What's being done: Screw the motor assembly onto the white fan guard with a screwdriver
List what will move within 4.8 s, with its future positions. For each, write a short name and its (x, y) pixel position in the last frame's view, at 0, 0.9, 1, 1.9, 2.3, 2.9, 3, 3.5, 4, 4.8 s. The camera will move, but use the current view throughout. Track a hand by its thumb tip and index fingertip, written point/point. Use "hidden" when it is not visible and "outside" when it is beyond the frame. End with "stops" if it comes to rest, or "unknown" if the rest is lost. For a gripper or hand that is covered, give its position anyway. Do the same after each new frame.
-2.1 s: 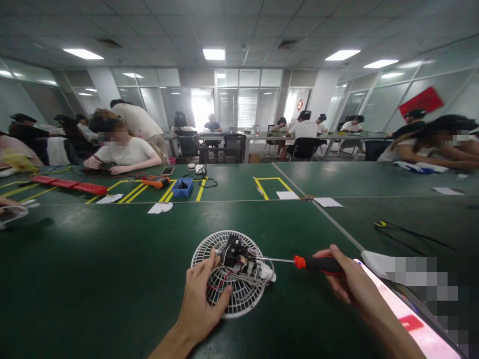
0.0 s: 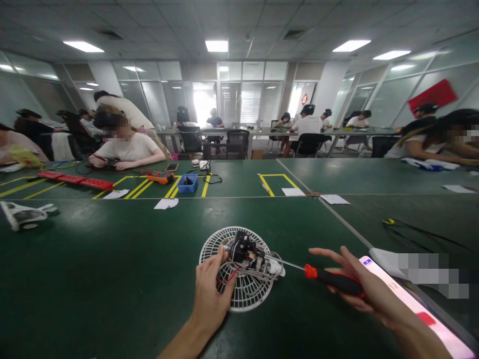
right hand: (333, 249)/(310, 252) (323, 249)/(312, 255) (322, 252)/(313, 256) (325, 254)/(319, 260) (325, 275)/(326, 265) (324, 261)/(318, 264) (325, 264)/(321, 263) (324, 273)/(328, 267) (326, 253)/(318, 255) (329, 250)/(316, 255)

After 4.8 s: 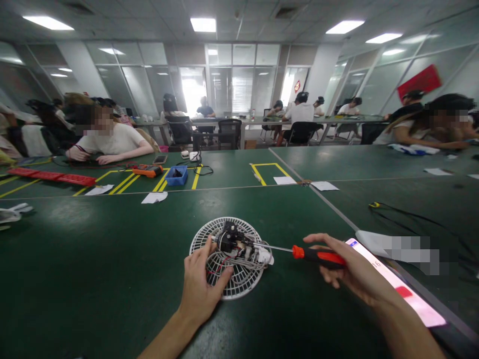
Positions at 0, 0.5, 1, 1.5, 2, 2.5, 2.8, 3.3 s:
red and black screwdriver: (303, 253) (303, 252) (302, 254) (305, 252) (317, 237) (316, 264) (287, 242) (286, 237)
left hand: (226, 265)/(211, 237) (226, 264)/(211, 237) (227, 264)/(211, 236) (225, 264)/(212, 236) (225, 267)/(214, 239) (229, 265)/(215, 238) (238, 256)/(217, 232) (244, 241)/(234, 225)
right hand: (317, 234)/(305, 240) (313, 257)/(309, 243) (306, 245)/(302, 244) (309, 241)/(306, 243) (331, 236)/(328, 216) (301, 235)/(291, 233) (287, 247)/(285, 230) (287, 249)/(277, 237)

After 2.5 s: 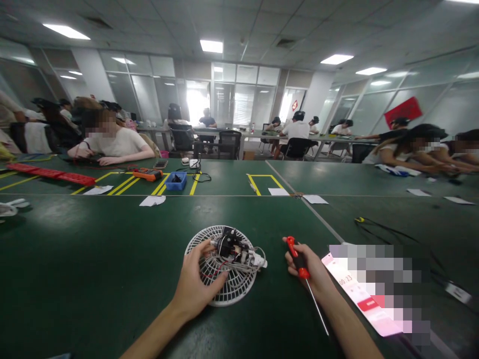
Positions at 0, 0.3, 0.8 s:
red and black screwdriver: (302, 271) (278, 250) (277, 245)
left hand: (222, 269)/(210, 241) (231, 260)/(213, 236) (237, 245)/(229, 230)
right hand: (290, 243)/(282, 242) (277, 254)/(276, 239) (277, 257)/(269, 245)

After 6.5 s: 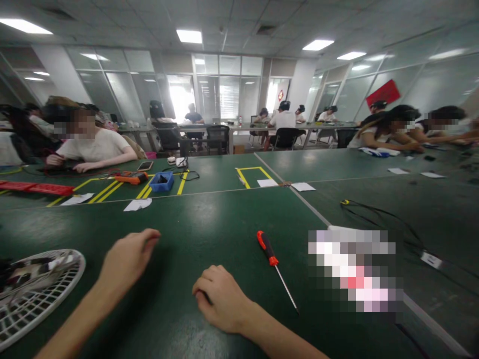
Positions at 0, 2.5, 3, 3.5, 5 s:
white fan guard with motor assembly: (36, 291) hidden (204, 247) (220, 247) (215, 244)
right hand: (200, 295)/(195, 298) (235, 257)/(229, 260) (198, 308)/(198, 305) (197, 309)/(200, 305) (210, 281)/(210, 284)

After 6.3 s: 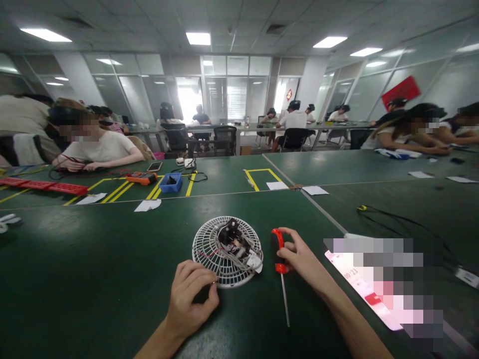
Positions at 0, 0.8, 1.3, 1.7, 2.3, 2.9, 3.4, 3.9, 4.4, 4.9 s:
red and black screwdriver: (281, 266) (260, 254) (259, 252) (259, 251) (258, 253) (259, 253) (265, 269) (274, 279) (274, 263) (287, 263)
small dark screw: (216, 282) (208, 267) (211, 266) (208, 267) (211, 271) (212, 267) (214, 277) (223, 264) hidden hidden
left hand: (211, 280)/(217, 283) (204, 268)/(206, 267) (206, 267)/(210, 263) (205, 269)/(207, 268) (208, 273)/(209, 273) (207, 273)/(209, 267) (205, 283)/(217, 278) (216, 267)/(214, 256) (229, 237)/(226, 236) (239, 241)/(228, 223)
right hand: (277, 250)/(275, 231) (279, 232)/(275, 236) (271, 244)/(278, 237) (271, 244)/(279, 239) (269, 243)/(275, 240) (268, 243)/(274, 239) (274, 255)/(278, 261) (288, 290)/(282, 279) (273, 269)/(277, 263) (289, 260)/(284, 271)

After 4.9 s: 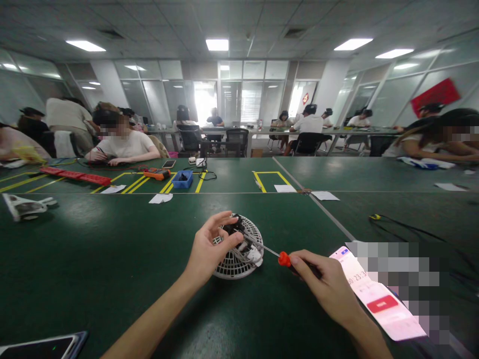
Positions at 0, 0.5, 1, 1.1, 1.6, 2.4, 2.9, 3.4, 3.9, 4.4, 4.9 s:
white fan guard with motor assembly: (234, 246) (230, 246) (230, 252) (230, 252) (228, 253) (223, 253) stops
left hand: (241, 234)/(232, 218) (231, 237)/(223, 217) (226, 243)/(221, 228) (226, 243)/(221, 228) (223, 245)/(220, 228) (216, 253)/(198, 222) (214, 257)/(200, 228) (214, 257)/(204, 228) (214, 256)/(208, 230) (213, 256)/(204, 231) (216, 261)/(210, 237)
right hand: (289, 257)/(284, 268) (296, 255)/(297, 271) (294, 258)/(297, 275) (294, 258)/(296, 275) (289, 274)/(293, 261) (288, 277)/(294, 264) (281, 263)/(286, 256) (283, 266)/(289, 248) (281, 266)/(288, 256) (281, 265)/(283, 249) (281, 260)/(285, 259)

